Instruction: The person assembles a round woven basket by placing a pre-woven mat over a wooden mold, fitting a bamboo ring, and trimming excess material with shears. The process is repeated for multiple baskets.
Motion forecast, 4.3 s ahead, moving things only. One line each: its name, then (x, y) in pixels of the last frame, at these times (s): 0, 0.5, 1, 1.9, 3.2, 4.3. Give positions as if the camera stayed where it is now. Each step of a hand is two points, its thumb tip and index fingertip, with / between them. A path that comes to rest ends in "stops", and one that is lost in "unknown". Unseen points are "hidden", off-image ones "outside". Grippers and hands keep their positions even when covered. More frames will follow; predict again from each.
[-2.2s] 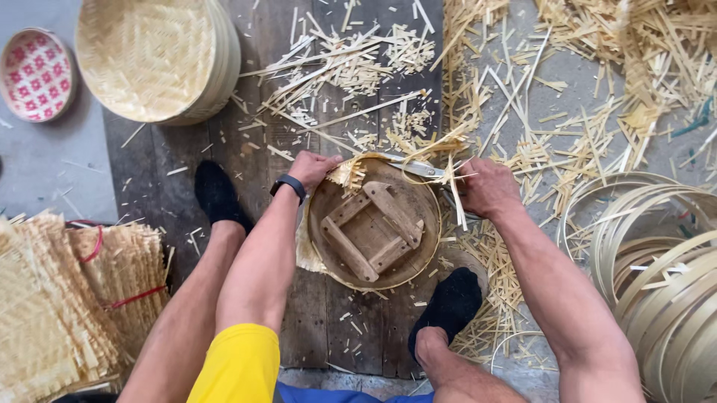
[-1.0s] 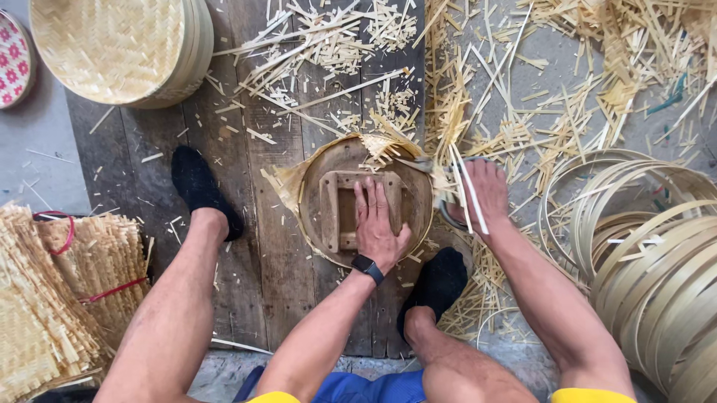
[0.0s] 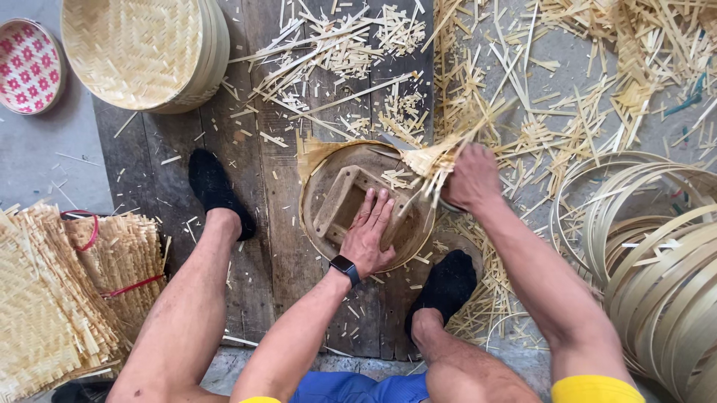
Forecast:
metal shears with dark handles: (426, 166) (429, 162) (445, 172) (447, 169) (423, 163) (497, 169)
fan-shaped woven bamboo offcut: (431, 162) (459, 173) (494, 178) (533, 215) (473, 200) (564, 64)
left hand: (390, 248)/(391, 198) (413, 213)/(364, 192) (412, 229)/(377, 188) (381, 254)/(380, 203) (353, 252)/(378, 226) (403, 158)/(402, 149)
right hand: (455, 165)/(462, 159) (490, 167)/(490, 152) (470, 174)/(474, 165) (462, 186)/(476, 171) (447, 171)/(453, 160) (483, 197)/(502, 183)

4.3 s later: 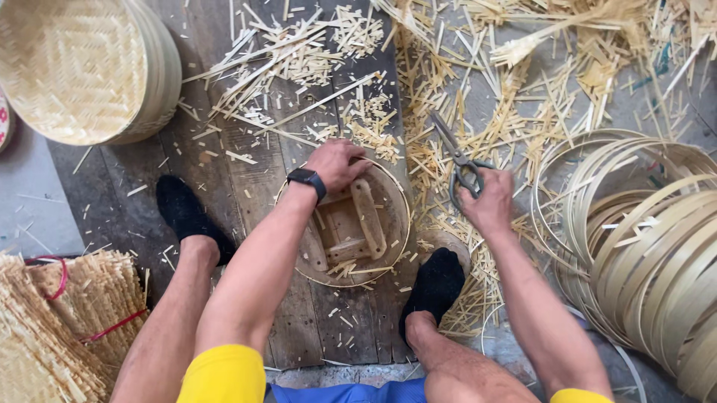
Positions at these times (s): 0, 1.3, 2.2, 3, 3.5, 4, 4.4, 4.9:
round wooden mold: (345, 222) (343, 219) (343, 216) (358, 189) (339, 191) (425, 252) (390, 212) (367, 200)
round woven bamboo basket: (345, 222) (343, 219) (344, 215) (360, 187) (316, 189) (343, 179) (294, 171) (343, 191)
left hand: (367, 162)/(365, 153) (314, 168)/(306, 166) (283, 232)/(287, 238) (333, 245)/(334, 246) (310, 241)/(294, 239) (288, 227)/(289, 194) (181, 187)/(215, 183) (361, 199)/(342, 181)
right hand: (453, 190)/(470, 174) (399, 222)/(409, 214) (398, 232)/(404, 227) (420, 213)/(424, 214) (363, 209)/(361, 189) (500, 228)/(470, 193) (448, 206)/(410, 192) (437, 243)/(426, 243)

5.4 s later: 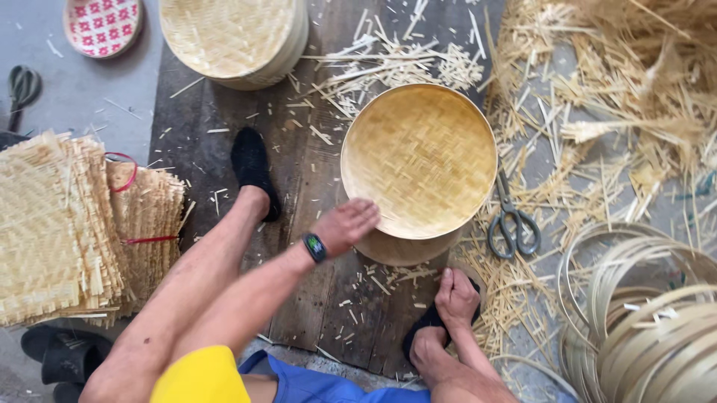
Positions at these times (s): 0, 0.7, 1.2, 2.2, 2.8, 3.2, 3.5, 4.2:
round woven bamboo basket: (418, 161) (230, 1) (215, 25) stops
square woven bamboo mat: hidden hidden hidden hidden (80, 208) (78, 208) outside (414, 188)
stack of woven bamboo mats: (54, 229) (54, 229) (54, 229) (24, 221) (85, 217) (98, 205) stops
left hand: (361, 220)/(379, 211) (252, 72)/(264, 62) (230, 105)/(209, 65) (56, 249)/(32, 238) (153, 211)/(121, 213) (142, 213)/(131, 214) outside (314, 189)/(317, 175)
right hand: (448, 270)/(446, 278) (451, 269)/(454, 278) (453, 268)/(454, 275) (447, 262)/(450, 262) (444, 264)/(447, 261) (444, 263)/(446, 260) (446, 262)/(449, 260) (473, 227)/(476, 219)

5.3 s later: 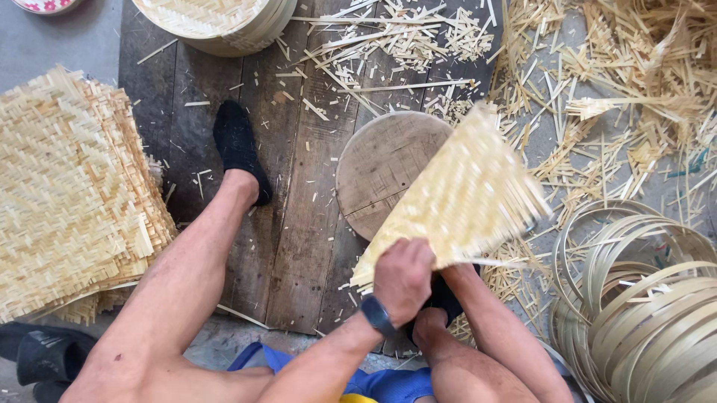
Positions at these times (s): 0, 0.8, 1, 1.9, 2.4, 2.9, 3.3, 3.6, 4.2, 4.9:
square woven bamboo mat: (454, 201) (406, 177) (391, 156) (412, 188) stops
thin bamboo ring: hidden hidden hidden outside (525, 202) (462, 250) (452, 258) (437, 256) (404, 189) (407, 186)
left hand: (419, 253)/(418, 250) (339, 184)/(326, 168) (343, 170)/(317, 148) (441, 161)/(435, 127) (384, 151)/(402, 170) (355, 150)/(352, 189) (361, 168)/(362, 201) (346, 167)/(350, 196) (335, 170)/(330, 157) (338, 179)/(332, 163)
right hand: (402, 221)/(414, 186) (491, 222)/(516, 201) outside outside (664, 287)/(695, 234) (601, 222)/(573, 208) (559, 225)/(550, 190) (530, 228)/(526, 194) (478, 200)/(487, 185) (480, 200)/(487, 189)

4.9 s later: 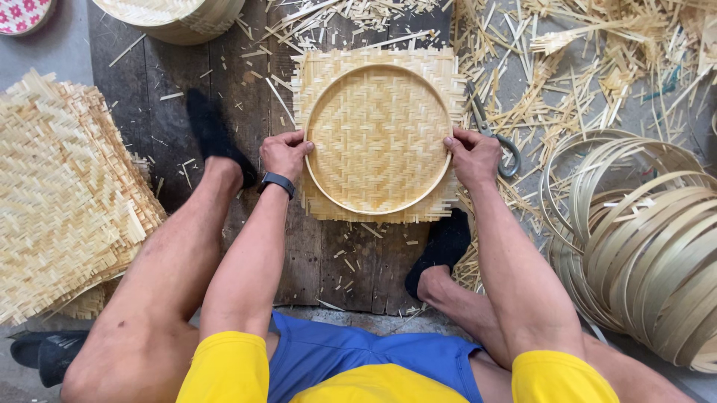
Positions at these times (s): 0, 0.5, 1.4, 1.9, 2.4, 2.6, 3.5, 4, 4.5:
square woven bamboo mat: (378, 137) (378, 137) (374, 125) (374, 125) (378, 144) (377, 145) (378, 149) (381, 160) (381, 165)
thin bamboo ring: (378, 139) (379, 142) (378, 134) (374, 133) (379, 145) (377, 145) (381, 149) (383, 159) (382, 165)
left hand: (310, 145)/(301, 130) (313, 148)/(305, 137) (358, 80)/(347, 57) (369, 63)/(371, 60) (376, 70)/(372, 81) (376, 70)/(371, 87) (326, 103)/(315, 105) (321, 103)/(326, 129) (318, 110)/(323, 128)
right hand: (448, 140)/(453, 128) (448, 140)/(453, 133) (360, 203)/(367, 153) (350, 178)/(349, 145) (397, 72)/(396, 75) (427, 82)/(427, 98) (339, 86)/(364, 91) (330, 78)/(350, 77) (331, 96)/(345, 104)

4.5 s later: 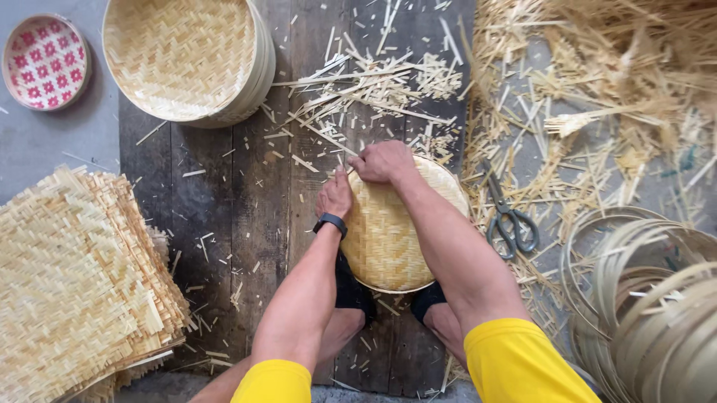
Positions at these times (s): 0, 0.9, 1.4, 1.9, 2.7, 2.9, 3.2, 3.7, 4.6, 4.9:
metal shears with dark handles: (503, 212) (503, 212) (503, 212) (503, 212) (490, 205) (487, 209) (502, 245) (482, 236) (479, 222) (463, 213)
round wooden mold: hidden hidden (414, 217) (404, 230) (399, 232) (401, 230) (405, 232) stops
left hand: (340, 168)/(343, 182) (326, 199)/(338, 210) (326, 186)/(348, 188) (358, 177)/(339, 158) (375, 190)/(362, 161) (403, 225)/(365, 202) (415, 244)/(378, 216) (404, 256)/(375, 227) (384, 250)/(390, 212) (438, 241)/(406, 201)
right hand: (354, 161)/(367, 166) (474, 219)/(468, 218) (516, 199)/(483, 195) (462, 226)/(474, 213) (476, 226)/(490, 219) (489, 240)/(504, 225) (490, 264)/(504, 264) (489, 247)/(501, 251) (484, 229)/(495, 225) (466, 229)/(489, 218)

